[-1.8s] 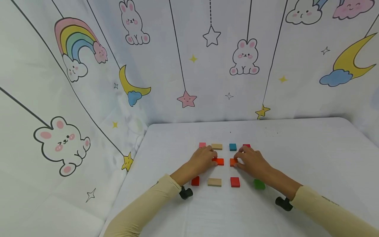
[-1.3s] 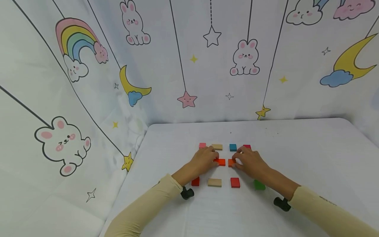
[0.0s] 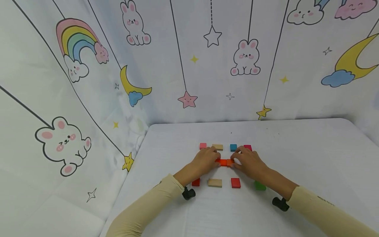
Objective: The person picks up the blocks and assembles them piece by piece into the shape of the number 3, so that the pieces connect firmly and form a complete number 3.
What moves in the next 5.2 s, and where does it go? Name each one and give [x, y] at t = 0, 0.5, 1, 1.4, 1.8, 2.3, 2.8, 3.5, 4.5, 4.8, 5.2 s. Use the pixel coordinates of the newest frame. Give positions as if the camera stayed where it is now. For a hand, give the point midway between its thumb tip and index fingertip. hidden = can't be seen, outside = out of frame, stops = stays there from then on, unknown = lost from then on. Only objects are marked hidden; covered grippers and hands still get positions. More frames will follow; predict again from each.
magenta square block: [248, 147] [248, 147] [248, 147] [247, 148] [247, 148] [247, 149] [247, 150] [242, 154] [236, 156] stops
right hand: [233, 165] [237, 159] [249, 150] [252, 148] [252, 149] [251, 150] [251, 152] [247, 155] [240, 157] stops

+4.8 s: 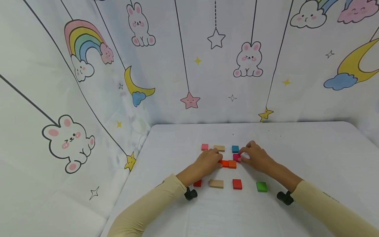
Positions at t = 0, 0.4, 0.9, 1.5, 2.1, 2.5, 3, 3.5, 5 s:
right hand: [241, 159] [239, 159] [239, 159] [240, 158] [243, 148] [240, 148] stops

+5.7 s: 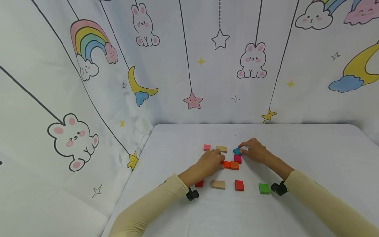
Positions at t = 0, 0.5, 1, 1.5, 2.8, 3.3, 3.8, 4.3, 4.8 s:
right hand: [241, 151] [241, 152] [241, 153] [239, 150] [224, 148] [223, 150] [225, 149] [227, 149] [228, 149]

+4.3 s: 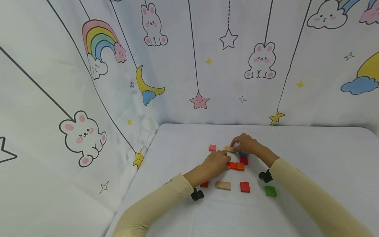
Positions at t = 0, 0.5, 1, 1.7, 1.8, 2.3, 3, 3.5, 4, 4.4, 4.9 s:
right hand: [233, 150] [235, 150] [235, 150] [236, 151] [236, 151] [234, 148] [219, 146] [217, 147] stops

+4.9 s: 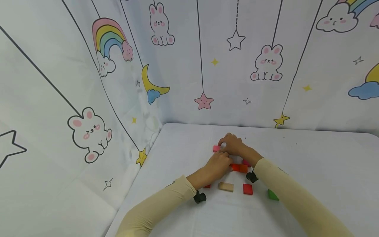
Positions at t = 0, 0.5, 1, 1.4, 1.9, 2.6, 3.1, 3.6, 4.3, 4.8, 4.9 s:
pink square block: [217, 149] [218, 148] [220, 149] [222, 149] [225, 149] stops
right hand: [220, 149] [221, 149] [223, 150] [225, 150] [228, 150] [229, 151] [229, 151] [230, 151] [231, 150] [245, 153] [249, 154]

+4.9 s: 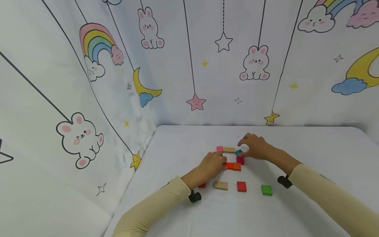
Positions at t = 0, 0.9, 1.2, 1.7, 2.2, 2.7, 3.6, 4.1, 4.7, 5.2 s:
green square block: [266, 190] [266, 190] [266, 190] [266, 190] [267, 190] [266, 189] [256, 180] [251, 177] [245, 175] [242, 175]
right hand: [241, 152] [261, 178] [268, 185] [272, 191] [272, 195] [272, 194] [261, 184] [256, 181] [250, 180] [247, 179]

